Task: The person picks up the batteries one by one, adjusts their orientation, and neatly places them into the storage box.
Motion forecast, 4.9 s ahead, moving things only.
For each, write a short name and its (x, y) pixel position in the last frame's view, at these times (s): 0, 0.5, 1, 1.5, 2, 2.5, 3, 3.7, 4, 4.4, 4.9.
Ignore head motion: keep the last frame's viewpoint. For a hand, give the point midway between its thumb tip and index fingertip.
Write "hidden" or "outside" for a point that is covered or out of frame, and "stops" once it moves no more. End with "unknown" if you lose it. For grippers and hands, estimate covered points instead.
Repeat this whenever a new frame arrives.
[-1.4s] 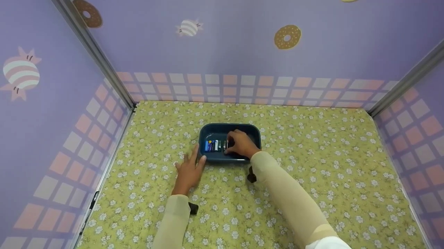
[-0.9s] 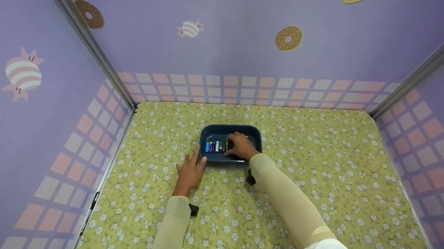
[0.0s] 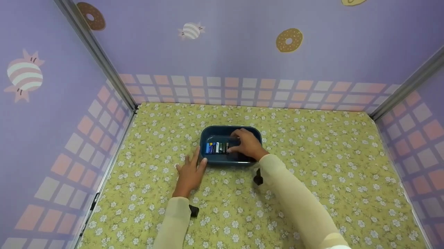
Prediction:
blue-purple battery with yellow tip: hidden (274, 183) (274, 183) (274, 183) (274, 183) (274, 183) (274, 183) (273, 183) (271, 178) (267, 164) (257, 144)
right hand: (227, 141) (249, 128) (269, 137) (272, 159) (270, 176) (269, 181) (270, 181) (269, 181) (267, 177) (264, 163) (253, 144)

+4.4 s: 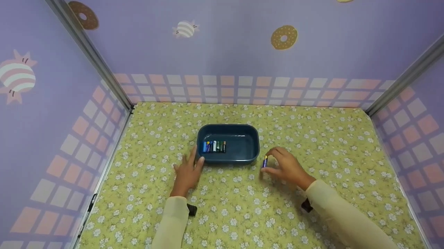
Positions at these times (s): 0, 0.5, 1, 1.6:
blue-purple battery with yellow tip: (264, 162) (253, 142) (237, 135) (228, 142)
right hand: (261, 161) (250, 142) (233, 134) (225, 141)

